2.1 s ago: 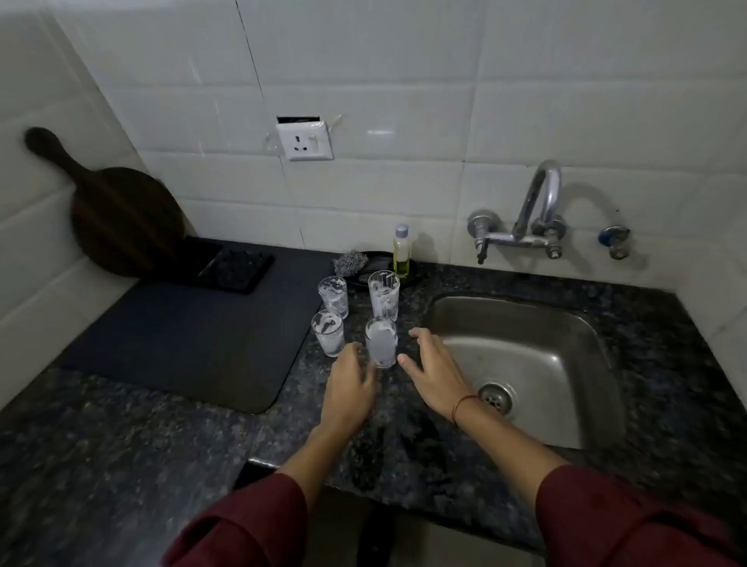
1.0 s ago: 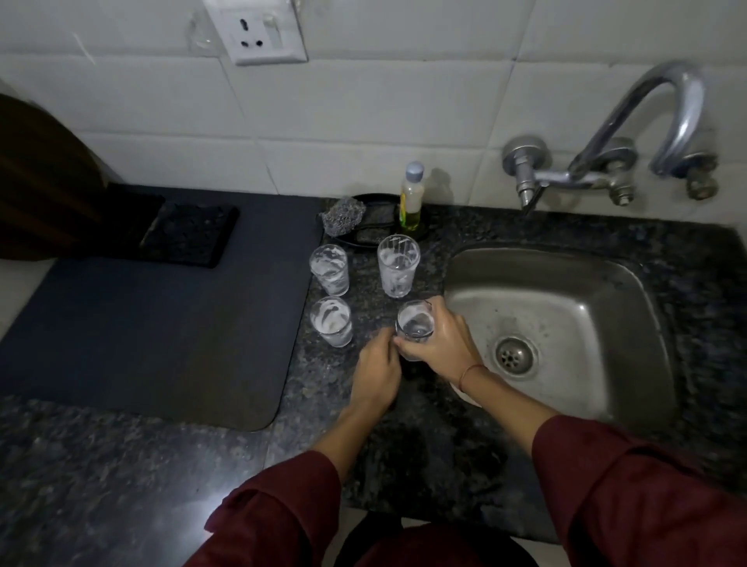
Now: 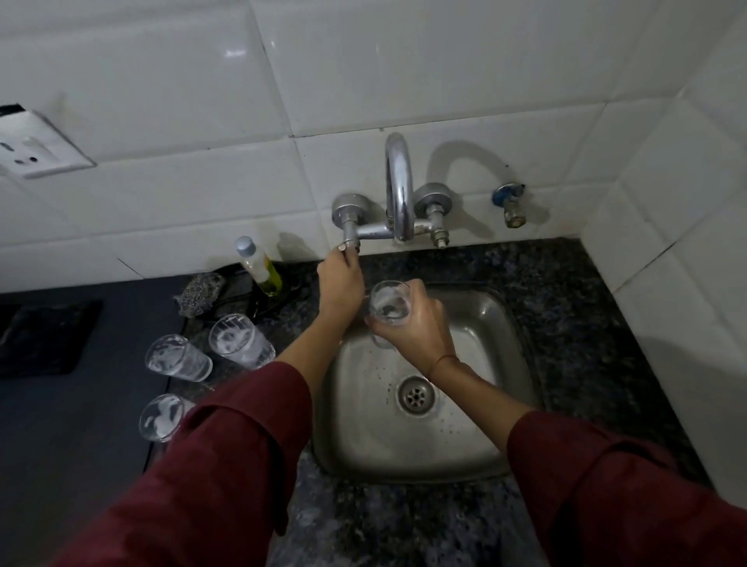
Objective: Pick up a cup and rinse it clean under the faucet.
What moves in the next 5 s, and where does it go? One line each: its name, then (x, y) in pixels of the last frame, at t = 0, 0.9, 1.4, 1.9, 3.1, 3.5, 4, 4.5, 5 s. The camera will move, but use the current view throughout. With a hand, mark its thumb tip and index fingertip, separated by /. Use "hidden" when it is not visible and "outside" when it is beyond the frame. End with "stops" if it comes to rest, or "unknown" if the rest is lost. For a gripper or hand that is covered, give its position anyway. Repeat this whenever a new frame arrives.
left hand: (348, 247)/(356, 266) (374, 297)/(393, 301) (378, 298)/(389, 302) (390, 290)/(397, 301) (373, 296)/(392, 314) (380, 289)/(396, 311) (376, 289)/(388, 310) (388, 290)/(401, 309) (367, 305)/(384, 326)
right hand: (365, 316)/(397, 298) (378, 316)/(396, 279) (393, 327)/(390, 327) (391, 318)/(386, 323) (376, 341)/(366, 334) (390, 337)/(375, 329) (381, 325)/(371, 321) (391, 335)/(378, 325) (389, 345)/(378, 337)

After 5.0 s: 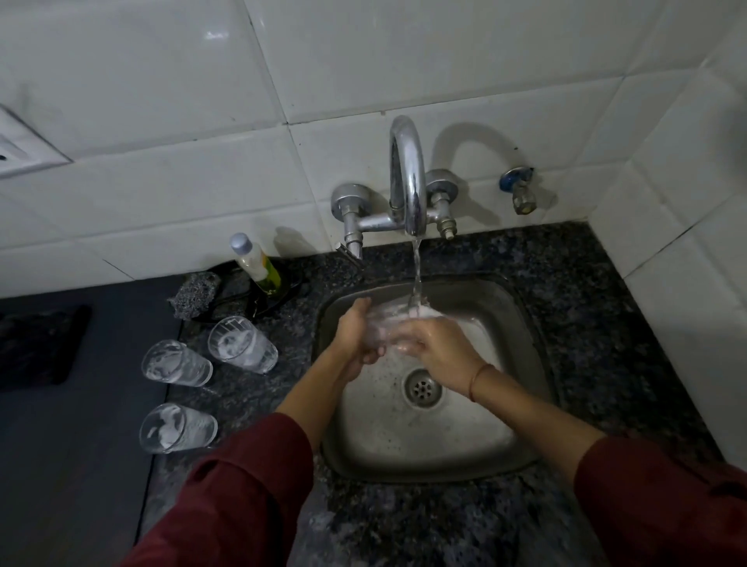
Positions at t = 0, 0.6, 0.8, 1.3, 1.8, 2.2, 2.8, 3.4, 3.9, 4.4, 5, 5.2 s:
clear drinking glass: (394, 320) (410, 314) (409, 314) (424, 318) (409, 320) (398, 324) (394, 321) (408, 315) (394, 328) (408, 314) (398, 326) (401, 316)
left hand: (372, 302)/(391, 323) (391, 289)/(396, 304) (395, 289)/(407, 308) (401, 285)/(411, 301) (388, 298)/(403, 320) (389, 297)/(411, 313) (374, 298)/(390, 313) (384, 290)/(391, 304) (384, 293)/(397, 310) (387, 287)/(393, 300) (383, 300)/(393, 311) (377, 299)/(390, 314)
right hand: (398, 344)/(386, 336) (400, 316)/(393, 308) (395, 331)/(389, 320) (422, 289)/(411, 298) (391, 336)/(383, 330) (391, 353)/(379, 346) (387, 338)/(375, 332) (399, 327)/(385, 319) (387, 345)/(373, 339) (393, 329)/(380, 315) (388, 349)/(377, 342) (381, 327)/(364, 322)

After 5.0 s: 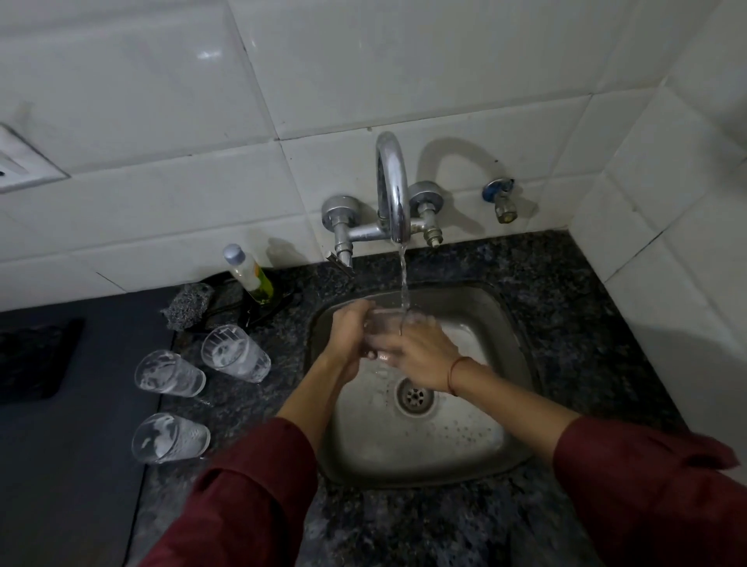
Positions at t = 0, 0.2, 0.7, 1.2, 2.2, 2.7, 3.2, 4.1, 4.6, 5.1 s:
clear drinking glass: (388, 331) (390, 322) (395, 329) (417, 336) (412, 323) (404, 330) (392, 322) (389, 321) (387, 331) (383, 335)
left hand: (373, 306)/(383, 316) (367, 306)/(380, 320) (367, 316)/(380, 323) (391, 293)/(417, 306) (427, 316)/(425, 293) (406, 294)/(399, 311) (393, 280)/(396, 298) (368, 314)/(389, 317) (359, 320)/(377, 324) (374, 315)/(394, 331)
right hand: (377, 353)/(367, 347) (370, 332)/(354, 327) (393, 314)/(400, 313) (426, 323)/(402, 338) (394, 362)/(393, 350) (392, 361)/(406, 337) (392, 335)/(398, 305) (403, 343)/(397, 331) (381, 356)/(367, 357) (384, 360)/(376, 354)

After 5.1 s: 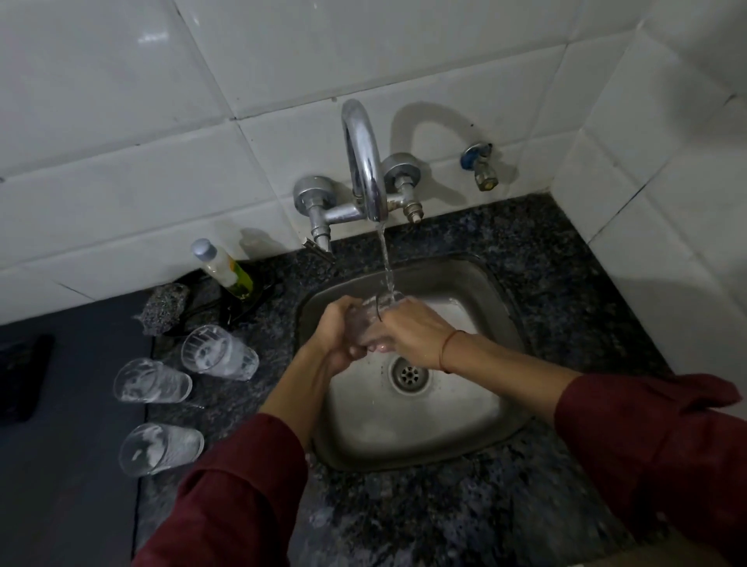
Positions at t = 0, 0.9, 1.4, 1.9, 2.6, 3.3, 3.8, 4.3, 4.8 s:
clear drinking glass: (371, 320) (378, 298) (367, 306) (372, 296) (370, 300) (372, 299) (381, 305) (395, 319) (409, 313)
left hand: (361, 301)/(382, 314) (361, 278)/(376, 293) (363, 286)/(381, 301) (353, 276)/(366, 283) (354, 281)/(367, 295) (347, 288)/(354, 303) (352, 290)/(362, 304) (379, 309)/(405, 312) (402, 284)/(410, 291)
right hand: (375, 346)/(366, 340) (371, 326)/(360, 318) (375, 329)/(372, 331) (362, 321)/(350, 310) (370, 327)/(358, 323) (363, 323)/(346, 316) (370, 311)/(360, 307) (382, 307)/(402, 280) (413, 287)/(394, 298)

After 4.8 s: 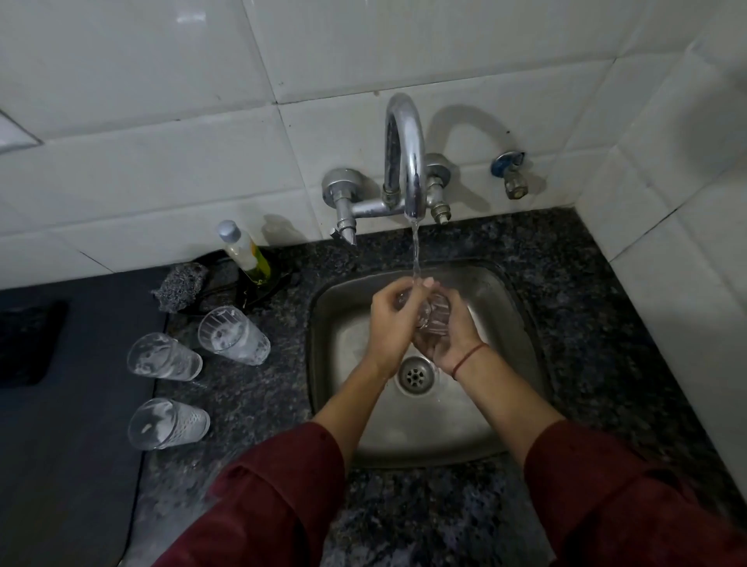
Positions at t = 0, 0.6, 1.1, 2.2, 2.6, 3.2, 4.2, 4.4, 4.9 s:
clear drinking glass: (428, 313) (433, 301) (405, 312) (419, 344) (421, 336) (413, 296) (435, 291) (440, 297) (432, 322)
left hand: (426, 283)/(432, 291) (397, 287)/(411, 306) (397, 315)/(421, 330) (386, 291)/(402, 298) (383, 285)/(406, 314) (376, 303)/(397, 313) (386, 305)/(402, 311) (392, 311)/(412, 322) (378, 338)/(382, 331)
right hand: (434, 288)/(414, 297) (430, 275)/(434, 292) (385, 327)/(395, 287) (393, 339)/(403, 317) (399, 323)/(389, 321) (383, 312)/(412, 278) (399, 294)/(437, 261) (406, 293)/(442, 268) (411, 312)/(443, 301)

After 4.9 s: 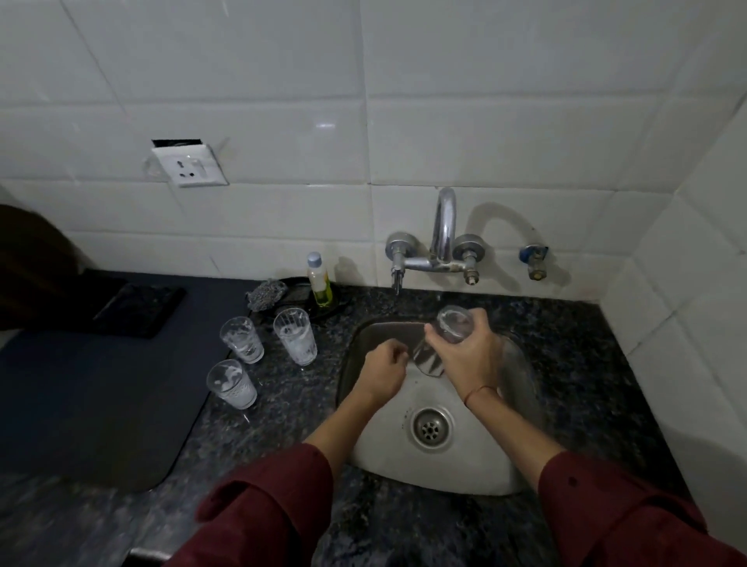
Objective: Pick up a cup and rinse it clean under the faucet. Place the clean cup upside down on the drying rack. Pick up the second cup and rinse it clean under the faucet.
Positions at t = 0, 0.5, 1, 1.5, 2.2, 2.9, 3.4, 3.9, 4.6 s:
clear drinking glass: (442, 339) (306, 319) (120, 274) (111, 273) (116, 279) stops
clear drinking glass: (231, 383) (231, 383) (231, 383) (231, 383) (231, 383) (231, 383) (234, 383) (295, 379) (425, 321)
left hand: (401, 351)/(406, 349) (256, 312)/(264, 308) (81, 339)/(81, 336) (105, 339)/(94, 334) (106, 337)/(100, 329) (191, 362)/(194, 357) (207, 392)/(210, 391) (245, 372)/(247, 381) (409, 273)/(401, 278)
right hand: (429, 327)/(453, 325) (293, 290)/(311, 308) (87, 261)/(120, 260) (83, 279)/(107, 260) (97, 283)/(119, 257) (223, 326)/(218, 324) (202, 403)/(227, 366) (266, 389)/(293, 365) (402, 325)/(429, 311)

